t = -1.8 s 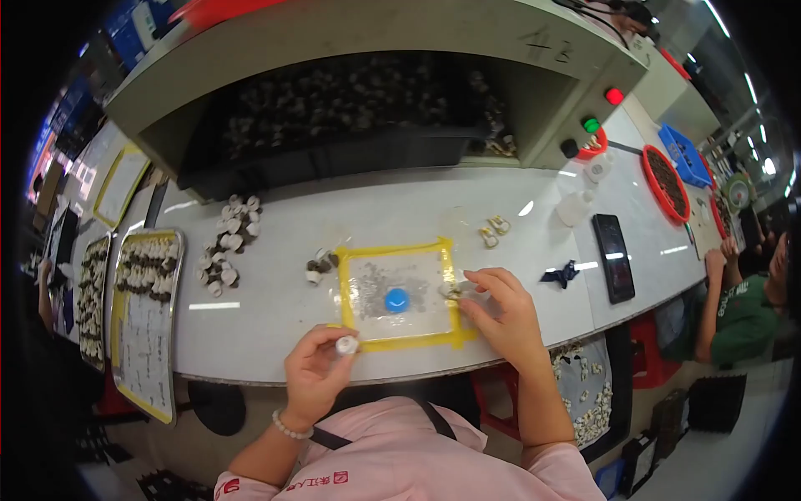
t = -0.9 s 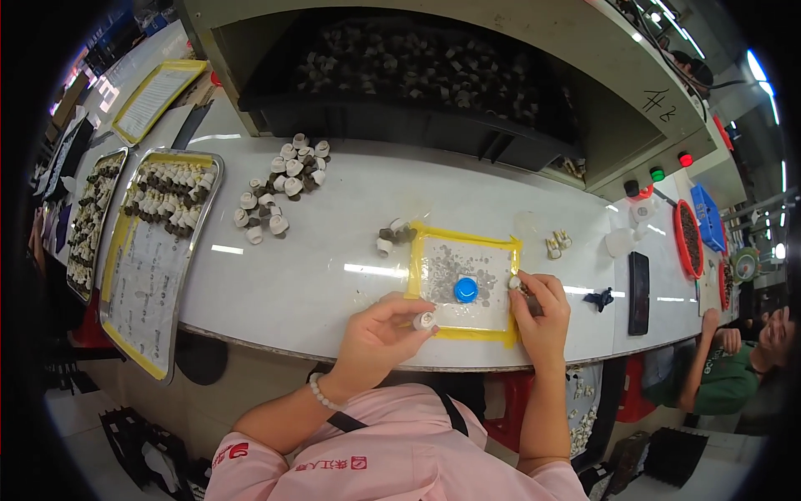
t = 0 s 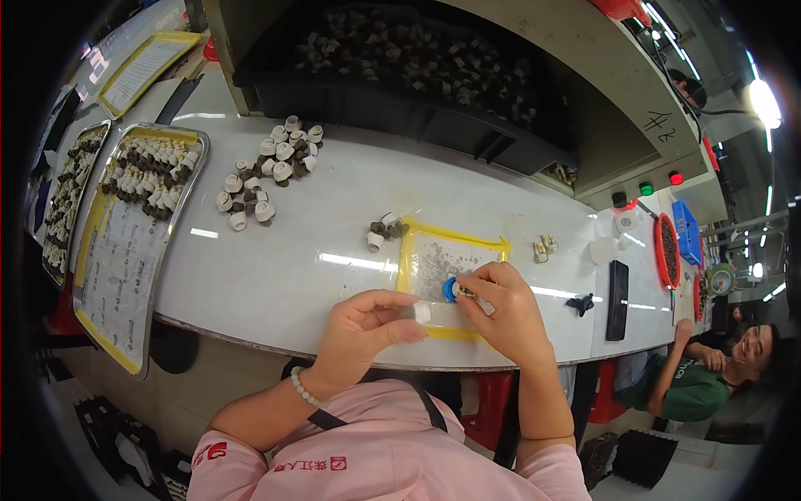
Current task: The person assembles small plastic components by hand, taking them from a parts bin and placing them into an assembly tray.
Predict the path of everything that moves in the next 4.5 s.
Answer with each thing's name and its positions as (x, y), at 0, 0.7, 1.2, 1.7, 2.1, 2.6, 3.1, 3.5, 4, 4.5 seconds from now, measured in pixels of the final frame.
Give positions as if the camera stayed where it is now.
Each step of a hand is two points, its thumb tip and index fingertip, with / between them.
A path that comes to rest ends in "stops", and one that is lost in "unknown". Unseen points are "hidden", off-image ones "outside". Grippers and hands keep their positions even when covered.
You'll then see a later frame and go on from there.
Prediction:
white and brown figurine lower body: (421, 312) (431, 313) (431, 312) (433, 314) (434, 314) (434, 317) (434, 323) (431, 318) (430, 324) (436, 333)
white and yellow figurine upper body: (461, 289) (466, 288) (469, 289) (465, 309) (472, 288) (461, 316) (448, 323) (443, 317) (450, 331) (452, 337)
left hand: (408, 326)/(412, 301) (414, 321)/(422, 298) (417, 322)/(425, 301) (418, 324)/(424, 303) (419, 325)/(426, 304) (419, 329)/(425, 307) (419, 332)/(429, 313) (416, 324)/(424, 308) (408, 313)/(425, 311) (420, 330)/(430, 324)
right hand: (467, 301)/(463, 282) (470, 299)/(469, 278) (472, 302)/(472, 280) (466, 321)/(464, 291) (476, 299)/(477, 280) (462, 327)/(461, 298) (452, 337)/(449, 310) (442, 332)/(440, 306) (431, 348)/(440, 304) (444, 344)/(444, 313)

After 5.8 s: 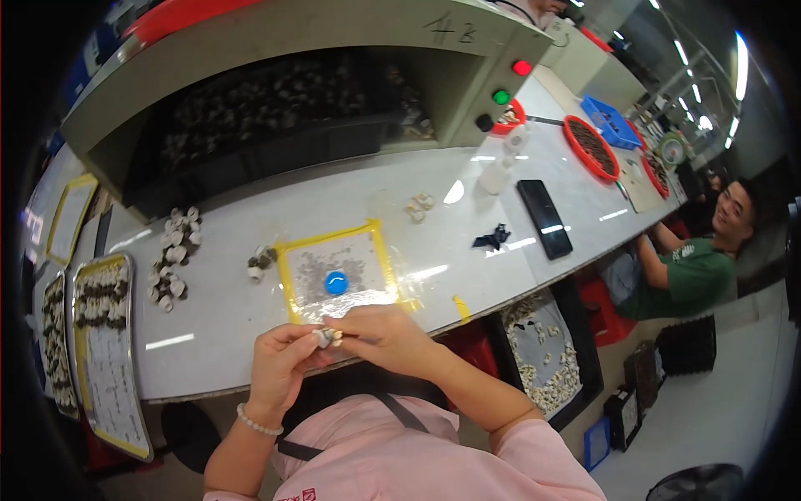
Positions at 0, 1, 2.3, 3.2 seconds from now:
white and brown figurine lower body: (319, 338) (153, 346) (117, 348) (117, 348)
white and yellow figurine upper body: (333, 337) (156, 332) (117, 336) (117, 336)
white and brown figurine lower body: hidden hidden (250, 264) (282, 339)
white and yellow figurine upper body: (414, 212) (414, 212) (414, 212) (401, 275)
left hand: (312, 341)/(320, 331) (172, 354)/(166, 350) (257, 294)/(262, 278) (300, 350)/(294, 331)
right hand: (340, 345)/(323, 318) (446, 279)/(441, 261) (451, 251)/(448, 234) (400, 284)/(405, 269)

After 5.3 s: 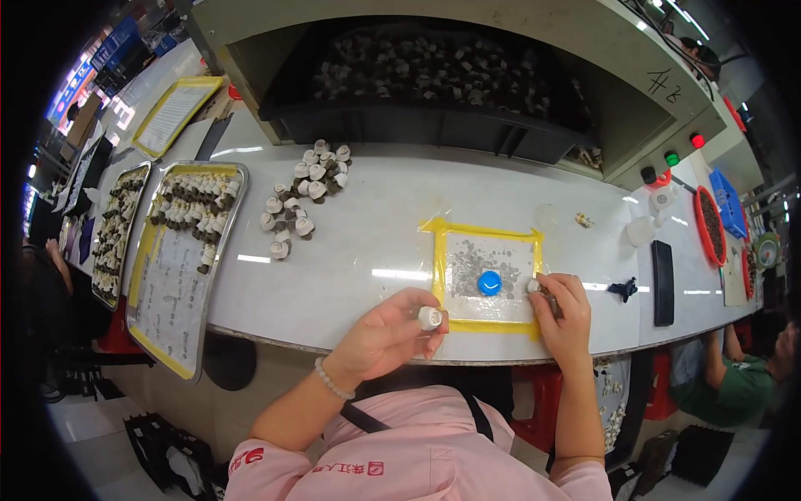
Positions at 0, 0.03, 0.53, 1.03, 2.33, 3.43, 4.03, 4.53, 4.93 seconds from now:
white and brown figurine lower body: (429, 318) (431, 319) (438, 317) (456, 314) (463, 313) (464, 312) (463, 322) (462, 333) (462, 338)
white and yellow figurine upper body: (536, 287) (536, 288) (496, 282) (499, 283) (503, 294) (476, 311) (479, 331) (478, 341) (475, 347)
left hand: (416, 327)/(436, 303) (417, 327)/(437, 303) (421, 321)/(434, 301) (437, 320)/(448, 300) (449, 320)/(454, 301) (450, 312)/(457, 304) (447, 326)/(455, 313) (448, 338)/(454, 324) (451, 347)/(456, 332)
right hand: (535, 298)/(541, 278) (535, 298)/(540, 279) (503, 293)/(501, 278) (503, 293)/(501, 278) (505, 304)/(504, 280) (476, 325)/(472, 301) (469, 347)/(470, 313) (475, 349)/(474, 322) (470, 356)/(472, 331)

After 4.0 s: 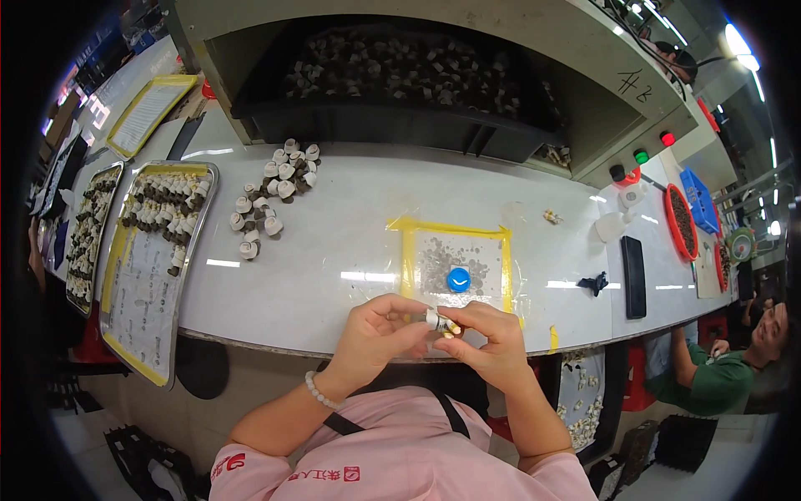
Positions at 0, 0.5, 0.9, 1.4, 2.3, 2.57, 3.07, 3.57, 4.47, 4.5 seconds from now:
white and brown figurine lower body: (432, 318) (429, 331) (428, 335) (431, 339) (439, 345) (199, 290) (180, 264) hidden hidden hidden
white and yellow figurine upper body: (449, 327) (448, 337) (445, 343) (447, 349) (464, 345) (210, 280) (182, 250) hidden hidden hidden
left hand: (417, 323)/(424, 310) (418, 335)/(423, 321) (422, 344)/(426, 329) (422, 349)/(428, 331) (426, 350)/(430, 331) (212, 300)/(204, 270) (174, 265)/(173, 256) (238, 200)/(237, 170) (354, 125)/(368, 90) (361, 126)/(374, 91)
right hand: (439, 343)/(439, 309) (446, 345)/(444, 318) (441, 352)/(441, 327) (441, 353)/(443, 329) (458, 345)/(456, 323) (460, 342)/(462, 314) (464, 337)/(463, 310) (480, 327)/(482, 309) (437, 122)/(437, 91) (432, 122)/(432, 92)

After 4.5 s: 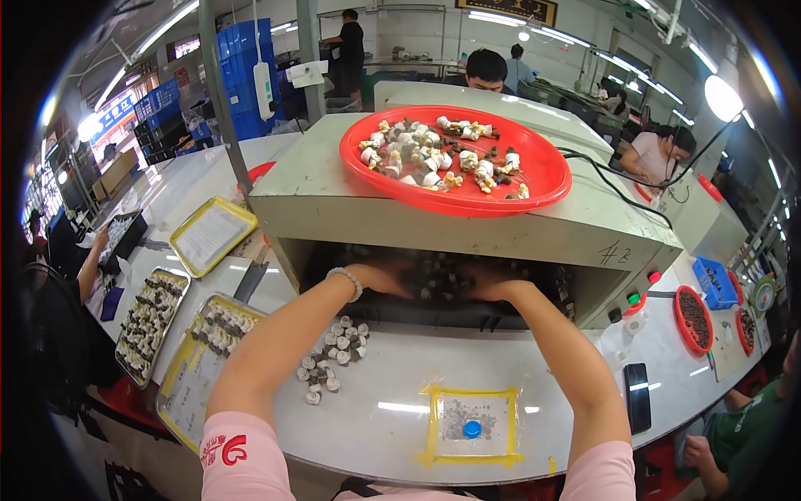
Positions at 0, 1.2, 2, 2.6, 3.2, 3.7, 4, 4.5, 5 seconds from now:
white and yellow figurine upper body: (556, 370) (556, 370) (556, 370) (556, 370) (556, 370) (556, 370) (556, 370) (551, 373) (523, 418)
handful of white and brown figurine parts: hidden hidden hidden hidden hidden (423, 252) (432, 264) (418, 360) (419, 393)
left hand: (402, 304)/(412, 269) (424, 293)/(429, 268) (354, 368)/(361, 342) (431, 288)/(430, 261) (410, 278)/(419, 260) (426, 268)/(429, 251) (437, 267)/(436, 250) (412, 369)/(419, 348) (415, 419)/(422, 394)
right hand: (458, 299)/(459, 268) (619, 405)/(646, 382) (561, 438)/(581, 416) (537, 445)/(549, 424) (540, 446)/(548, 428) (548, 438)/(554, 420) (559, 401)/(564, 379) (555, 381)/(550, 367) (524, 424)/(524, 414)

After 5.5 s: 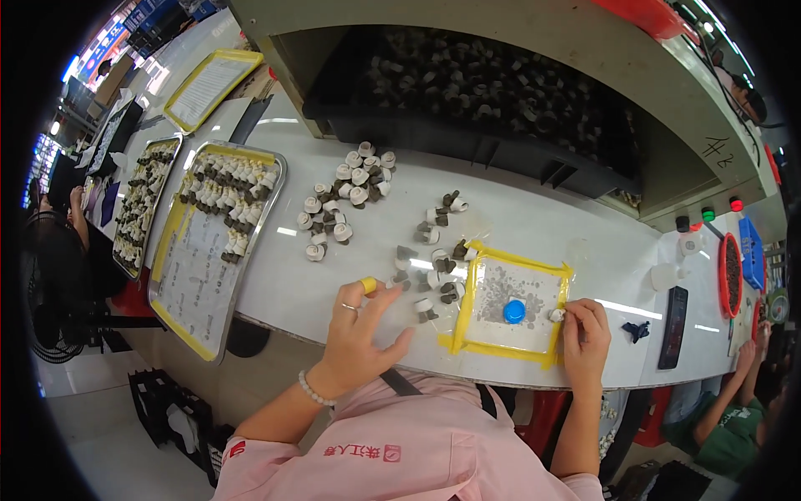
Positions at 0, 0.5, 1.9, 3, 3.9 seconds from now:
white and brown figurine lower body: hidden (392, 291) (423, 295) (412, 297) (414, 303)
left hand: (399, 330)/(394, 289) (398, 302)/(397, 281) (404, 296)/(426, 270) (402, 316)/(392, 292) (412, 321)/(411, 288)
right hand: (572, 319)/(571, 306) (558, 327)/(560, 302) (554, 319)/(559, 301) stops

